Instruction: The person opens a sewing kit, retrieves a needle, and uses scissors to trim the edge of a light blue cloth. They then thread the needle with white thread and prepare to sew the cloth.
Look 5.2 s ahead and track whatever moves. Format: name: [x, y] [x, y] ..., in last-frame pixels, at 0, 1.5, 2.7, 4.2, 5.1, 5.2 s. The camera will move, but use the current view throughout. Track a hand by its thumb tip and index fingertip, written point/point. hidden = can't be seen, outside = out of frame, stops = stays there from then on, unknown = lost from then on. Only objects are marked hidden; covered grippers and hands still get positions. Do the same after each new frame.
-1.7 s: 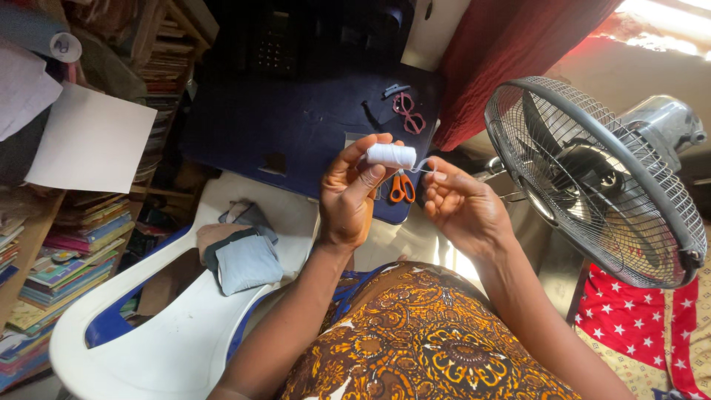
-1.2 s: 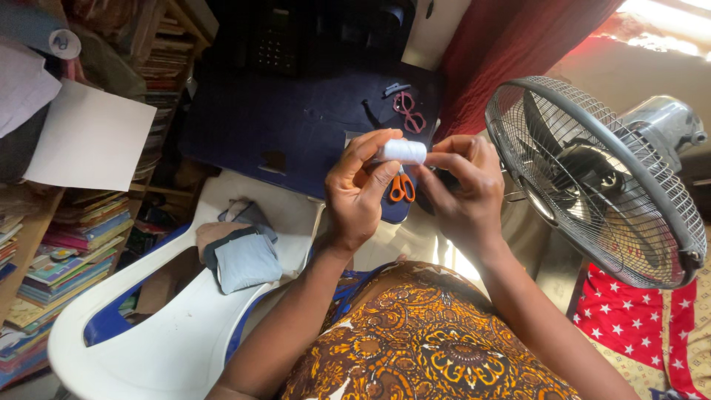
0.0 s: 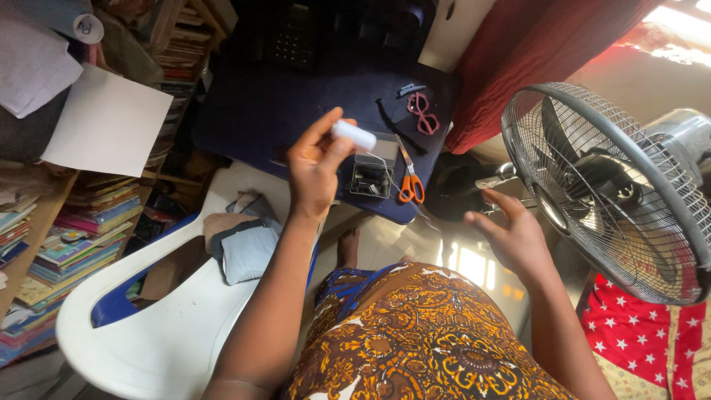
white thread spool: [354, 134] [365, 171] stops
needle with white thread: [428, 217] [449, 179] [411, 141] [488, 184] [493, 148] [493, 149]
left hand: [346, 140]/[340, 112] [426, 170]/[438, 169] [302, 127]/[321, 132] [395, 161]/[398, 154] [388, 162]/[369, 170] [387, 164]/[370, 168]
right hand: [469, 215]/[480, 193] [455, 164]/[451, 163] [448, 116]/[445, 114] [570, 158]/[560, 157] [575, 100]/[569, 95] [577, 100]/[571, 95]

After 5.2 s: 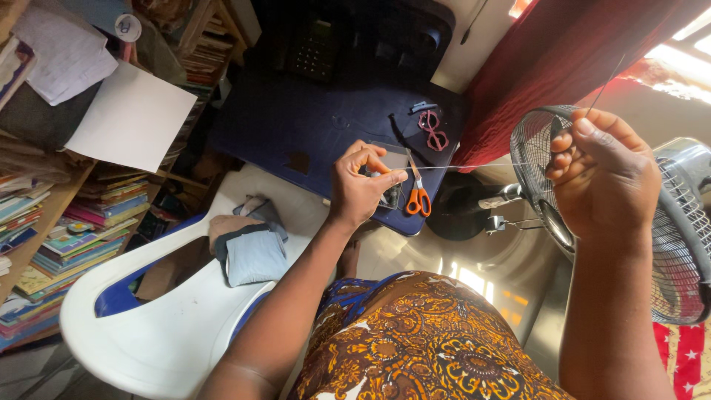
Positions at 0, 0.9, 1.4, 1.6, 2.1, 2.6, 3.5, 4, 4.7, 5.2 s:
needle with white thread: [505, 164] [534, 147] [504, 155] [501, 133] [439, 174] [486, 170] [509, 179] [509, 178] [510, 174] [485, 226]
left hand: [402, 174]/[385, 177] [410, 177]/[403, 171] [421, 223]/[418, 216] [415, 238]/[421, 240] [341, 132]/[342, 123] [391, 152]/[386, 158] [394, 158]/[384, 163] [396, 161]/[391, 160] [386, 167]/[378, 167] [400, 250]/[399, 243]
right hand: [588, 123]/[582, 118] [681, 92]/[673, 89] [675, 31]/[675, 21] [603, 27]/[604, 14] [511, 156]/[502, 148] [580, 145]/[575, 145] [620, 156]/[618, 153] [625, 155]/[623, 152] [656, 157]/[655, 158] [579, 176]/[570, 178]

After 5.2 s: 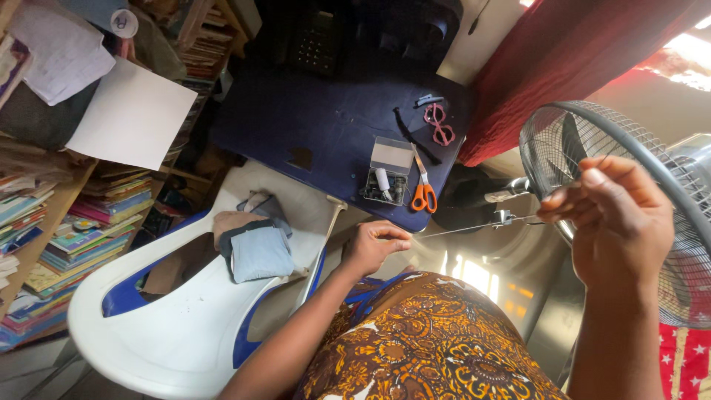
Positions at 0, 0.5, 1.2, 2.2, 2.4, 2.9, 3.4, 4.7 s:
needle with white thread: [494, 224] [482, 265] [478, 315] outside outside outside outside hidden
small blue button: hidden [352, 177] hidden outside outside outside outside hidden
left hand: [406, 247]/[405, 240] [354, 176]/[354, 170] [388, 207]/[389, 204] outside outside outside outside outside
right hand: [594, 176]/[585, 178] [505, 271]/[497, 251] [487, 311]/[483, 304] outside outside outside outside outside

